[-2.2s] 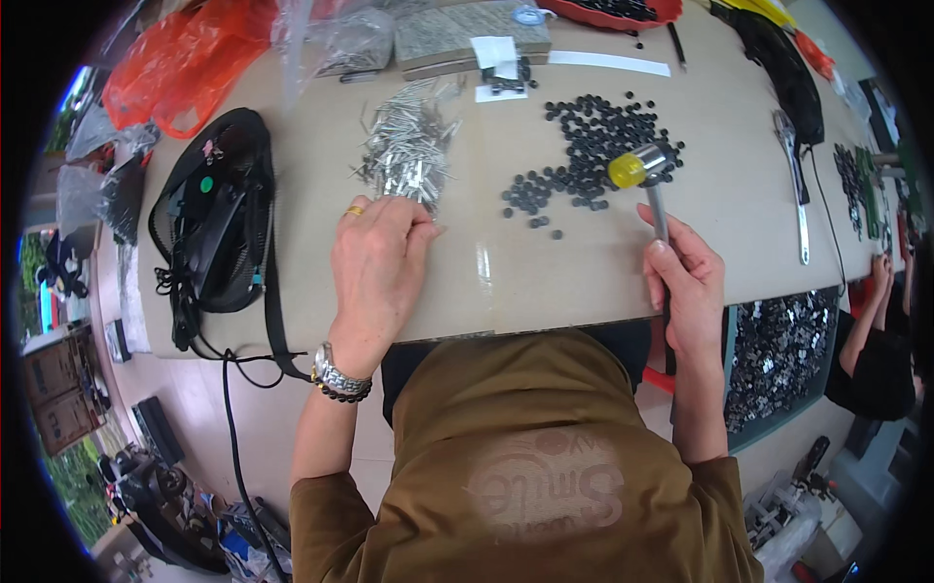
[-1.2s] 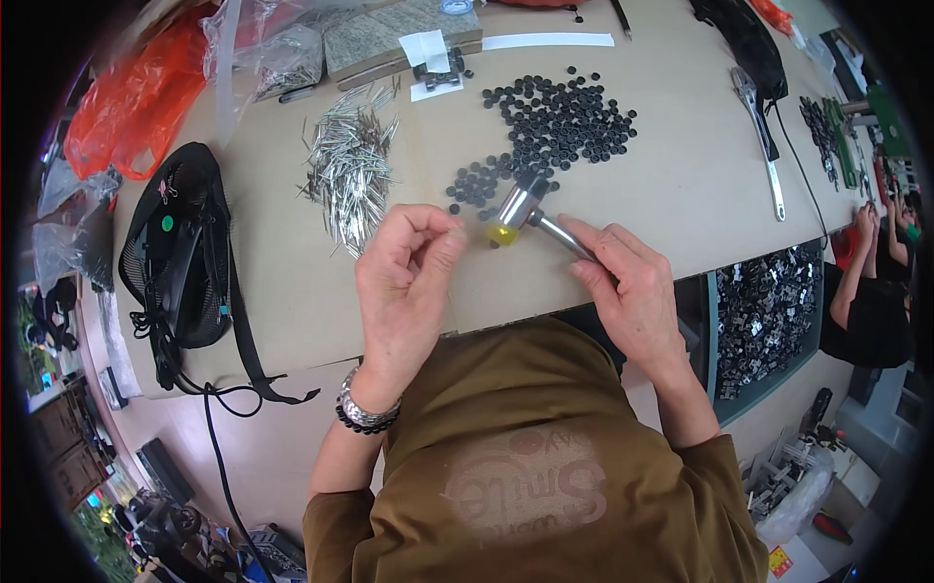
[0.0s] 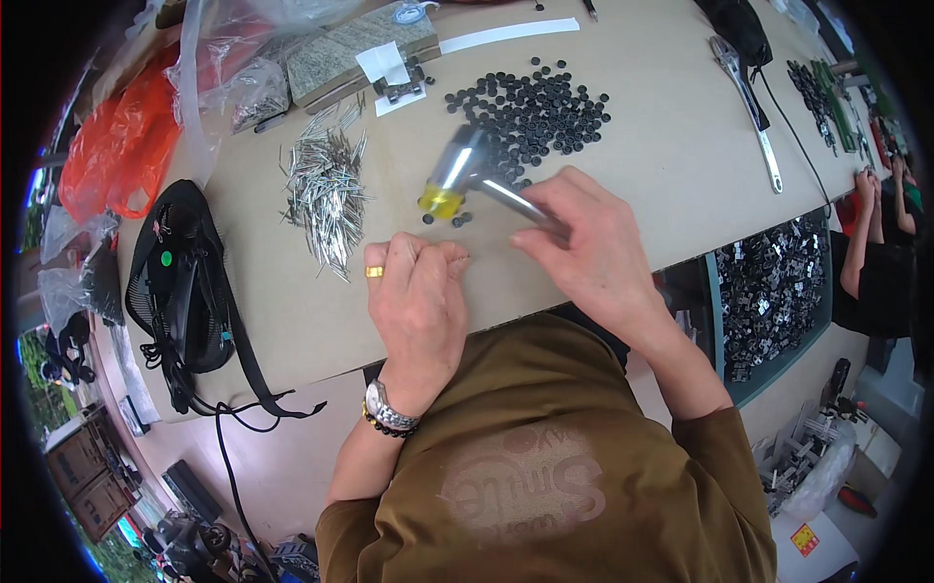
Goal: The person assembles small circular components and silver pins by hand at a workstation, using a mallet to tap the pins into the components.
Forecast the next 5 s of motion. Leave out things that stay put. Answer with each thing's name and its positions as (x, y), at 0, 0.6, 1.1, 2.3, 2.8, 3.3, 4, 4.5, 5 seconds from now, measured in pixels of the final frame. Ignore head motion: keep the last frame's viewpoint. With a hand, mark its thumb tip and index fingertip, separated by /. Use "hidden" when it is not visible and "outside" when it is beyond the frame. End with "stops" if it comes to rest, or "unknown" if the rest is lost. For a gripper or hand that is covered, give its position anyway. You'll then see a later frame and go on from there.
small mallet with yellow tip: (508, 198) (466, 194) (456, 241) (523, 255) (519, 249) (600, 171) stops
left hand: (454, 257)/(454, 255) (456, 264)/(453, 263) (455, 265)/(459, 259) (458, 263)/(448, 267) (455, 262)/(451, 264) (477, 75)/(459, 63) (333, 263)/(322, 248) (378, 245)/(373, 224) (383, 265)/(387, 260)
right hand: (526, 230)/(525, 199) (490, 221)/(488, 201) (480, 258)/(480, 240) (560, 263)/(526, 218) (563, 260)/(526, 219) (604, 199)/(583, 174) stops

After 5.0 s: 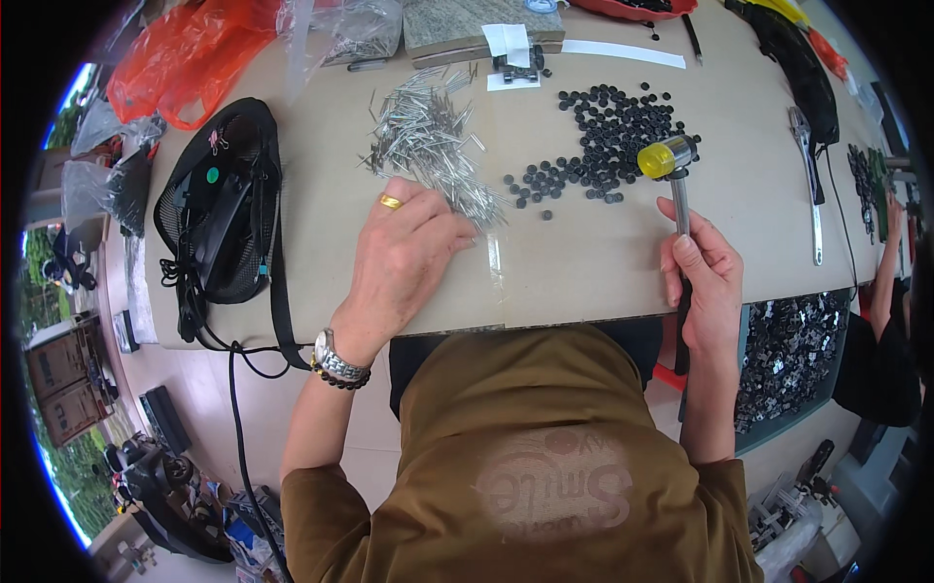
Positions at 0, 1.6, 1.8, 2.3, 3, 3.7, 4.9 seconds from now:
small mallet with yellow tip: (682, 206) (614, 215) (574, 209) (562, 220) (562, 221) (562, 225) (591, 227)
thin silver pin: hidden (476, 229) (525, 236) (546, 248) (547, 248) (550, 252) (562, 266)
left hand: (453, 238)/(461, 233) (464, 221)/(477, 214) (513, 232)/(525, 231) (532, 238)/(543, 238) (531, 237)/(542, 236) (536, 247)/(539, 250) (563, 272)/(561, 256)
right hand: (675, 233)/(661, 203) (633, 251)/(613, 200) (570, 258)/(572, 231) (560, 253)/(561, 252) (557, 255)/(570, 261) (553, 262)/(563, 263) (575, 265)/(579, 264)

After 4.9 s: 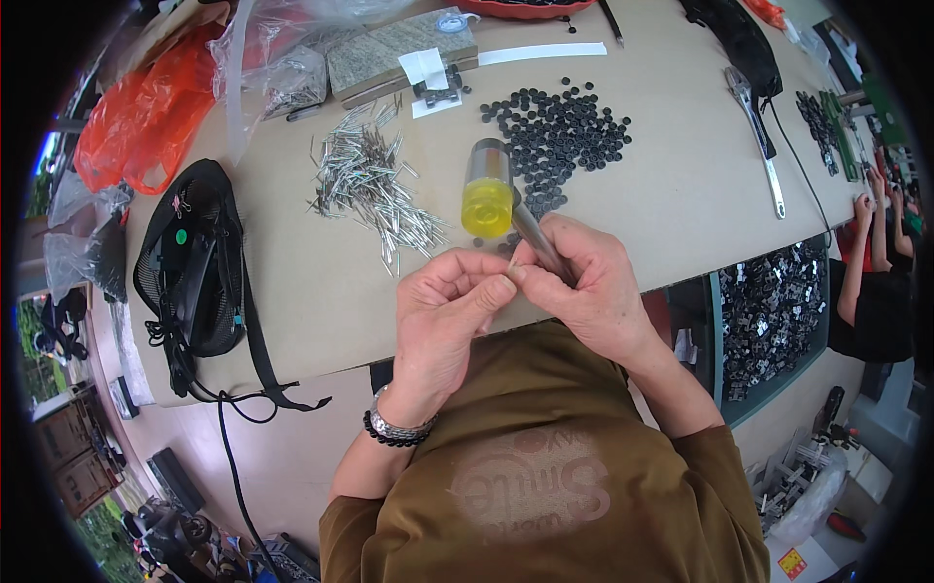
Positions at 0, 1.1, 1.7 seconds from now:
small mallet with yellow tip: (528, 229) (624, 219) (647, 222)
thin silver pin: (506, 271) (481, 271) (507, 254)
left hand: (507, 277)/(505, 262) (476, 274)/(470, 271) (499, 256)/(497, 247)
right hand: (518, 268)/(524, 266) (600, 255)/(595, 255) (625, 246)/(620, 244)

